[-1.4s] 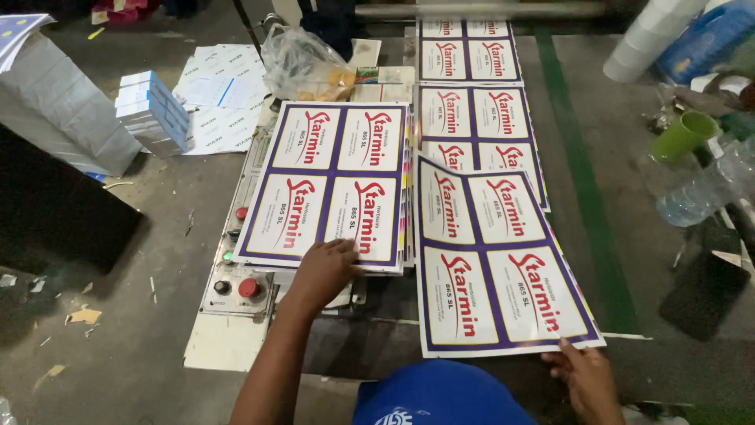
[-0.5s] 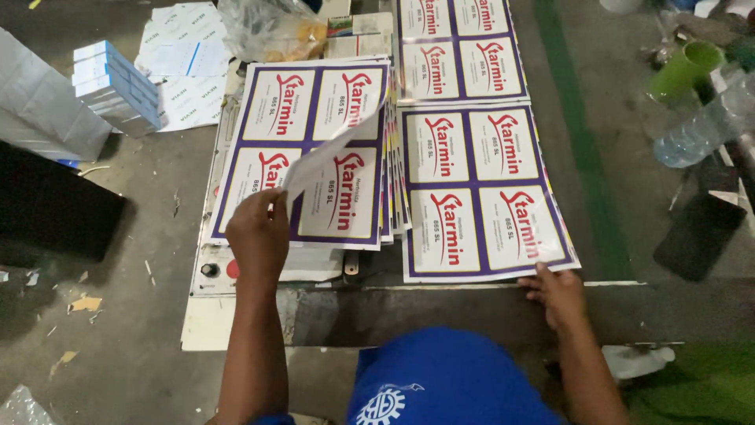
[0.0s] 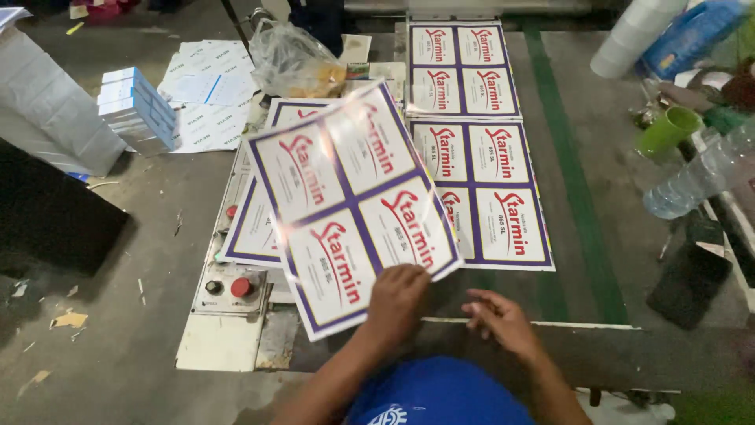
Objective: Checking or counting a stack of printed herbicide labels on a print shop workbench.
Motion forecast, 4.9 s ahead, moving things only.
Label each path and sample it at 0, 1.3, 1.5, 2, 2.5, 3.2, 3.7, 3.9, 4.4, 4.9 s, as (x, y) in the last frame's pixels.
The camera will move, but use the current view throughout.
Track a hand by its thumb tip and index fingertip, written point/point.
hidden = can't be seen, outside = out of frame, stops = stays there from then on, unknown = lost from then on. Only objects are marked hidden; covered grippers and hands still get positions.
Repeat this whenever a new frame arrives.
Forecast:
Starmin label sheet: (352, 207) (489, 241) (480, 225) (466, 104) stops
Starmin label sheet: (260, 213) (329, 171) (332, 174) (331, 181) (378, 227) (482, 244) (490, 235) (486, 215) (456, 186) (456, 186)
Starmin label sheet: hidden hidden hidden (302, 99) (302, 99) (318, 174) (323, 156) (327, 167) (322, 185) (361, 254)
left hand: (423, 294)/(426, 278) (346, 242)/(343, 239) (350, 247)/(345, 244) (358, 260)/(356, 255) (446, 324)/(445, 308) (343, 259)/(338, 256) (321, 219)/(313, 221) (327, 231)/(322, 231) (341, 266)/(339, 258) (442, 344)/(438, 327)
right hand: (481, 304)/(474, 292) (566, 344)/(562, 341) (541, 325)/(536, 322) (537, 290)/(533, 284) (467, 305)/(461, 307) (575, 328)/(570, 327) (556, 334)/(553, 330) (534, 302)/(531, 299) (513, 318)/(507, 308) (448, 320)/(437, 319)

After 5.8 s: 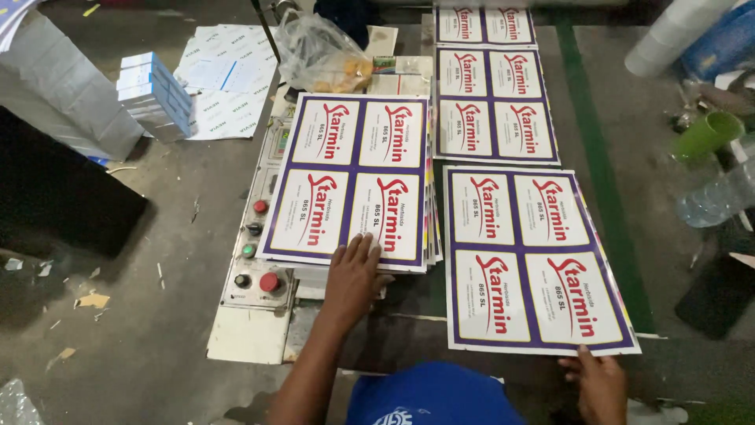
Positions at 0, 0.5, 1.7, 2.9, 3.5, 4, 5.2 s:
Starmin label sheet: (524, 253) (518, 217) (569, 55) (569, 55) (569, 55) (569, 55) hidden
Starmin label sheet: (353, 172) (393, 179) (389, 178) (534, 199) (529, 43) stops
Starmin label sheet: hidden hidden (409, 226) (388, 179) (391, 180) (458, 219) (573, 163)
Starmin label sheet: hidden hidden hidden hidden hidden (342, 179) (380, 181)
left hand: (388, 275)/(377, 247) (376, 248)/(370, 251) (376, 233)/(375, 231) (385, 263)/(375, 264) (418, 272)/(424, 257) (440, 290)/(442, 276) (390, 263)/(388, 257)
right hand: (582, 346)/(578, 341) (548, 294)/(545, 291) (486, 278)/(476, 263) (553, 273)/(549, 268) (499, 282)/(495, 266) (530, 295)/(525, 291) (561, 297)/(554, 290)

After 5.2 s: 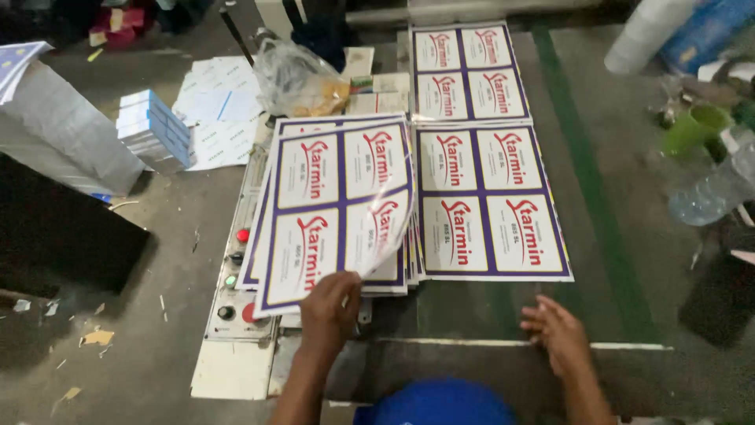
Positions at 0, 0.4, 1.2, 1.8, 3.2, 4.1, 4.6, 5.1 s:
Starmin label sheet: (340, 204) (393, 231) (517, 260) (491, 231) (465, 129) stops
Starmin label sheet: hidden (289, 195) (333, 196) (333, 200) (390, 231) (486, 217) (456, 162) (456, 162)
Starmin label sheet: hidden hidden hidden hidden (292, 198) (336, 185) (328, 187) (397, 228)
left hand: (355, 283)/(352, 278) (447, 332)/(445, 312) (358, 287)/(356, 279) (337, 265)/(335, 266) (453, 337)/(450, 321) (355, 276)/(352, 275) (359, 281)/(354, 278) (457, 336)/(453, 319)
right hand: (543, 305)/(538, 298) (466, 316)/(460, 313) (583, 354)/(580, 348) (536, 308)/(535, 303) (465, 324)/(455, 321) (553, 314)/(548, 308) (523, 288)/(517, 283) (483, 316)/(476, 310)

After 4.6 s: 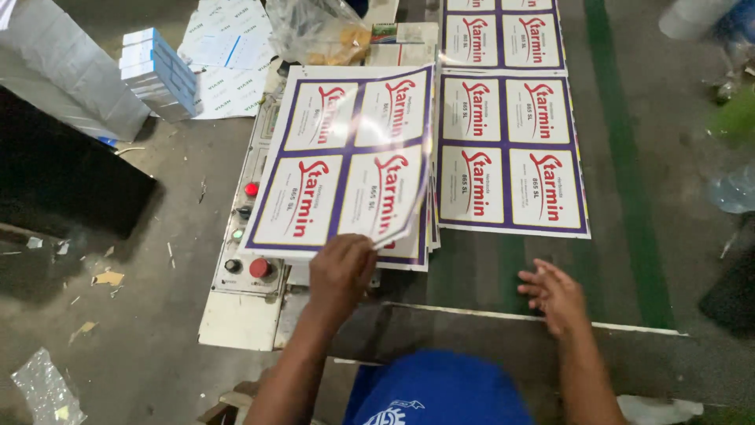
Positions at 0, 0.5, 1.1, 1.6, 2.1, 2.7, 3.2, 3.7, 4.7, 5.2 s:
Starmin label sheet: (347, 153) (422, 206) (529, 245) (520, 212) (527, 169) stops
Starmin label sheet: hidden (313, 163) (348, 162) (354, 171) (396, 208) (481, 226) (538, 235) (534, 189) (515, 132) (515, 132)
Starmin label sheet: hidden hidden hidden hidden (299, 156) (299, 156) (347, 139) (352, 146) (456, 225) (531, 262)
Starmin label sheet: hidden hidden hidden hidden hidden hidden hidden hidden (316, 154) (340, 165)
left hand: (373, 251)/(369, 248) (469, 314)/(466, 297) (366, 256)/(367, 250) (355, 242)/(352, 240) (446, 301)/(441, 294) (406, 272)/(407, 255) (364, 235)/(359, 238) (359, 231)/(355, 226) (393, 264)/(390, 247) (355, 251)/(349, 255)
right hand: (542, 269)/(536, 262) (496, 293)/(490, 286) (590, 339)/(589, 332) (566, 285)/(561, 282) (500, 303)/(495, 290) (539, 315)/(539, 305) (605, 339)/(605, 328) (577, 276)/(572, 271) (549, 307)/(545, 301) (608, 361)/(606, 353)

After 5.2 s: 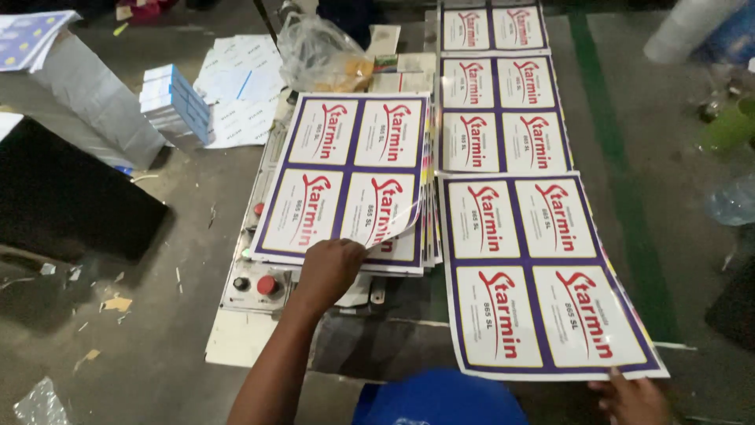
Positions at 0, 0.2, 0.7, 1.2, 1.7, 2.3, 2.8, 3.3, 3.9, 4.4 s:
Starmin label sheet: (531, 264) (528, 255) (512, 205) (503, 124) stops
Starmin label sheet: (347, 172) (349, 166) (344, 162) (389, 217) (457, 226) (529, 262) (510, 224) (449, 158) stops
Starmin label sheet: hidden (390, 219) (390, 219) (390, 219) (390, 219) (358, 177) (342, 169) (299, 171) (410, 224) (529, 246)
left hand: (360, 256)/(355, 260) (355, 230)/(340, 237) (320, 209)/(314, 209) (466, 317)/(462, 306) (395, 280)/(392, 252) (362, 242)/(349, 245) (341, 230)/(337, 225) (379, 258)/(378, 252) (446, 316)/(448, 294) (376, 270)/(374, 259)
right hand: (614, 367)/(612, 360) (605, 362)/(601, 356) (580, 305)/(577, 298) (483, 317)/(473, 308) (558, 315)/(554, 310) (607, 371)/(602, 365) (565, 308)/(564, 303) (551, 297)/(545, 290) (516, 312)/(508, 308) (614, 353)/(611, 345)

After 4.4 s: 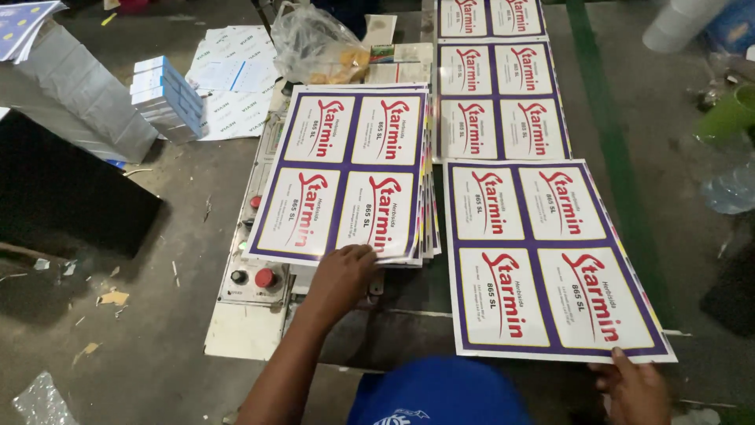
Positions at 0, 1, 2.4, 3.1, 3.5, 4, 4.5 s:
Starmin label sheet: (533, 248) (498, 39) (498, 39) (498, 39) (498, 39) (498, 39) hidden
Starmin label sheet: (344, 170) (320, 163) (527, 248) (515, 169) stops
Starmin label sheet: hidden (374, 180) (353, 168) (363, 181) (405, 207) (505, 233) (515, 252)
Starmin label sheet: hidden hidden hidden hidden (300, 162) (300, 162) (344, 165)
left hand: (376, 271)/(374, 260) (318, 213)/(312, 214) (359, 234)/(354, 232) (392, 263)/(391, 254) (464, 314)/(461, 296) (370, 269)/(364, 247) (342, 224)/(328, 230)
right hand: (615, 349)/(611, 341) (573, 308)/(569, 299) (594, 347)/(598, 343) (544, 308)/(545, 295) (483, 295)/(477, 294) (583, 332)/(579, 324) (582, 355)/(580, 346)

